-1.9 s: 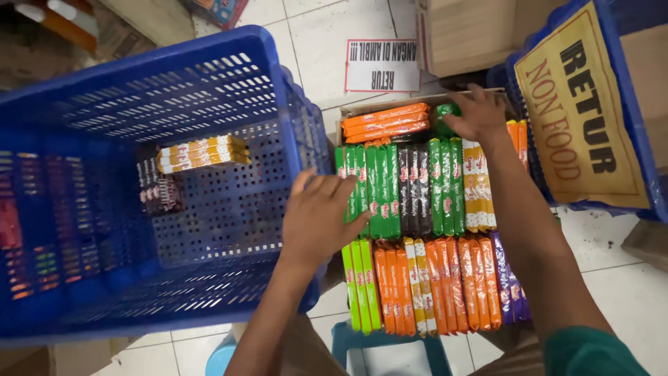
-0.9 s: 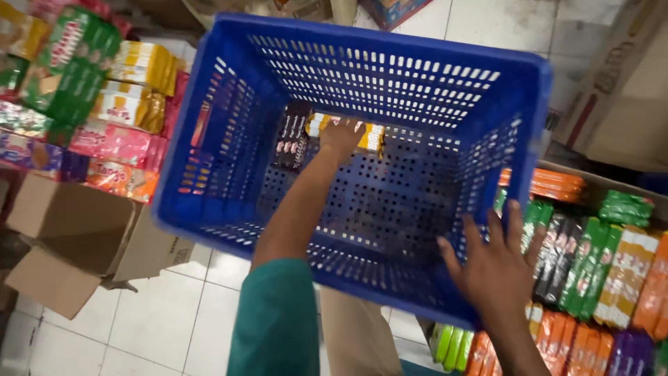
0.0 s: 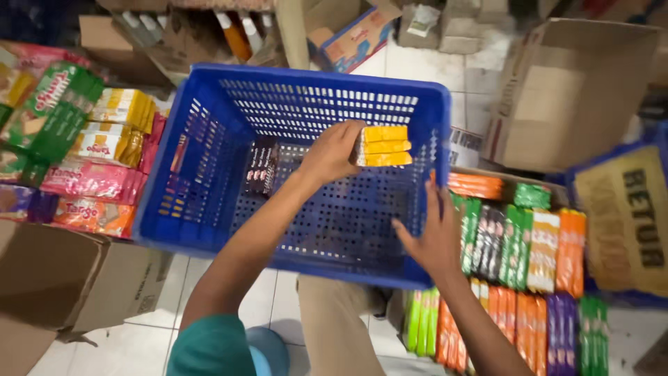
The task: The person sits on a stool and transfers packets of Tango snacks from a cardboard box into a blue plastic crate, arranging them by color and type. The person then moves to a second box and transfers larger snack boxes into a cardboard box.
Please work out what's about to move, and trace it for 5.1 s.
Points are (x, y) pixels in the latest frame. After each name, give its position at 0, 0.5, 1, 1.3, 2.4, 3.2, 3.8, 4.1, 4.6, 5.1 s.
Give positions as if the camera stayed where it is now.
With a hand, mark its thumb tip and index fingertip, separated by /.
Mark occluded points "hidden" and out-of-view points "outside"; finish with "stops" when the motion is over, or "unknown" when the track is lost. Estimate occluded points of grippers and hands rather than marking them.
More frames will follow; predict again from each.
yellow and white wafer packs: (380, 146) (539, 249) (640, 215) (601, 200) (561, 200) (572, 195) stops
dark brown Tango wafer packs: (261, 167) (261, 167) (261, 167) (261, 167) (261, 167) (261, 167) (261, 153) (263, 156) (309, 154) (448, 276)
left hand: (358, 173)/(367, 129) (510, 254)/(562, 226) (467, 258)/(468, 220) (459, 264)/(465, 226) (455, 260)/(459, 228) (389, 216)/(385, 199) (286, 170)/(260, 153) (276, 165)/(254, 162) (312, 174)/(296, 149) (463, 345)/(436, 280)
right hand: (399, 224)/(431, 185) (546, 265)/(566, 218) (647, 247)/outside (607, 220)/(618, 187) (537, 210)/(560, 182) (374, 247)/(380, 216) (327, 272)/(350, 270) (328, 275)/(352, 276) (329, 251)/(347, 234) (449, 323)/(470, 272)

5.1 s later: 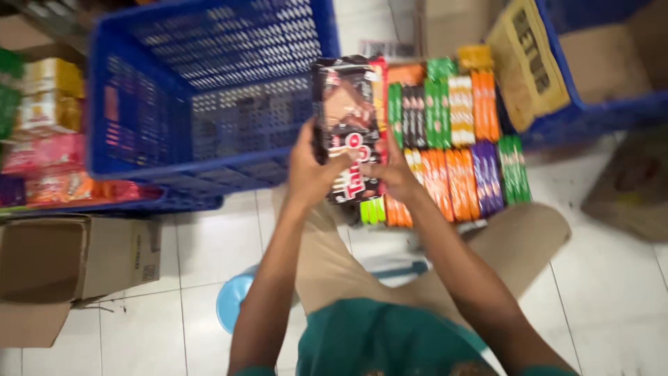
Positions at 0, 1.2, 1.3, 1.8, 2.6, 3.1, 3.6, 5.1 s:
dark brown Tango wafer packs: (351, 127) (457, 157) (456, 156) (466, 141) stops
cardboard box filled with wafer packs: (438, 144) (438, 144) (438, 144) (438, 144) (433, 147) (439, 120) (433, 171) (433, 171)
left hand: (356, 160)/(329, 121) (389, 213)/(368, 190) (388, 213)/(369, 194) (357, 199)/(372, 234) (361, 195)/(374, 201) (362, 180)/(379, 186) (378, 224)/(362, 213) (285, 357)/(279, 353)
right hand: (364, 168)/(375, 124) (462, 162)/(475, 149) (470, 165)/(478, 149) (522, 221)/(495, 235) (496, 200)/(473, 195) (503, 177)/(483, 187) (403, 256)/(403, 253) (318, 186)/(299, 158)

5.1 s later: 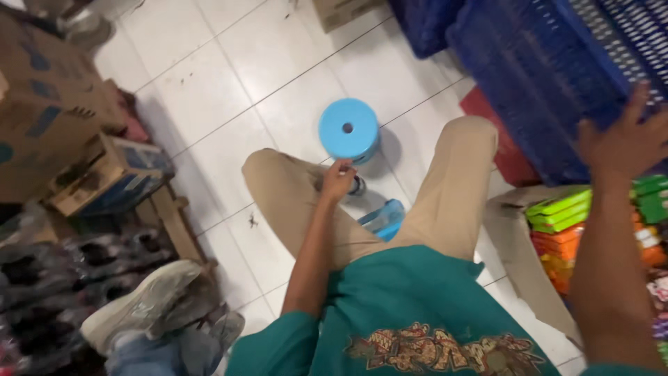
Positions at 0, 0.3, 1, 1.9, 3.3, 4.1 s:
round light blue plastic stool: (349, 129) (349, 129) (363, 119) (361, 6) hidden hidden
left hand: (358, 169)/(356, 163) (370, 160)/(364, 151) (375, 141)/(375, 117) outside (352, 4)/(351, 7) outside
right hand: (585, 127)/(648, 86) (595, 109)/(609, 104) (442, 76)/(444, 76) outside outside outside

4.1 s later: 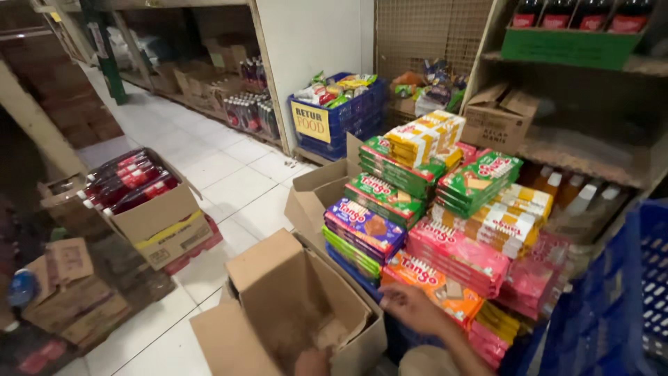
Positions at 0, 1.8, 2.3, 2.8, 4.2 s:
yellow and white wafer packs: (425, 139) (417, 141) (409, 139) (329, 224) (277, 299)
open brown cardboard box with flaps: (292, 308) (292, 308) (292, 308) (292, 308) (302, 325)
right hand: (384, 308)/(380, 297) (390, 133)/(417, 121) (403, 129)/(413, 117) (339, 251)/(347, 206) (375, 323)/(370, 302)

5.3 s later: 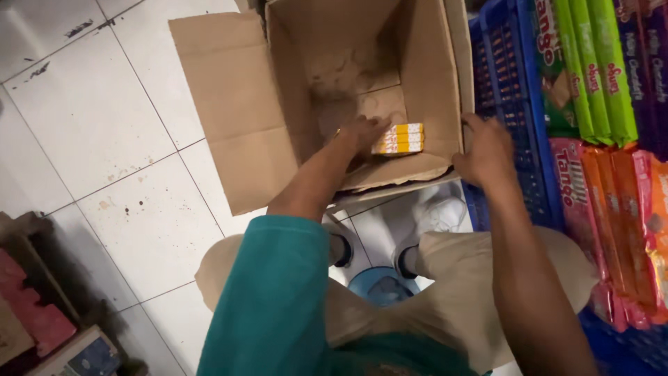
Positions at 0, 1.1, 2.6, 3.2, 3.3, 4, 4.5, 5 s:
yellow and white wafer packs: (388, 139) (398, 195) stops
open brown cardboard box with flaps: (360, 94) (345, 78) (337, 57) (338, 96) (345, 158) outside (376, 251) (369, 148)
open cardboard box with yellow label: (402, 193) (374, 188) (375, 155) outside stops
left hand: (376, 169)/(401, 118) (291, 113)/(252, 71) (293, 111)/(244, 72) (214, 137)/(192, 70) (187, 174)/(146, 92) outside (305, 308)/(284, 266) (319, 218)/(295, 184)
right hand: (459, 159)/(465, 121) (445, 114)/(455, 92) (435, 72)/(441, 56) (508, 71)/(507, 35) (545, 90)/(554, 44) outside/(590, 363) (492, 255)/(492, 212) (458, 186)/(462, 140)

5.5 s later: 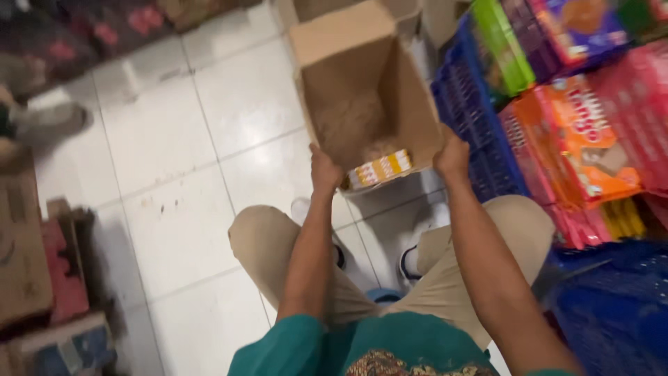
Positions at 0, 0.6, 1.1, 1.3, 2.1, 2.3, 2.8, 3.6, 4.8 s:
open brown cardboard box with flaps: (365, 104) (389, 114) (377, 117) stops
green Tango wafer packs: hidden outside outside outside (559, 62) (445, 74) (382, 153) (392, 151) (382, 144)
green Tango wafer packs: hidden outside outside outside hidden hidden hidden outside (405, 82)
left hand: (337, 165)/(311, 141) (358, 170)/(331, 139) (380, 149)/(383, 123) (385, 154)/(382, 128) (478, 154)/(495, 48) (418, 117)/(420, 74) (393, 156)/(374, 147) (406, 164)/(407, 154) (392, 64)/(397, 78)
right hand: (441, 150)/(434, 120) (532, 91)/(533, 78) outside outside (563, 74)/(639, 3) (481, 68)/(515, 31) (442, 116)/(443, 99) outside (416, 118)/(431, 83)

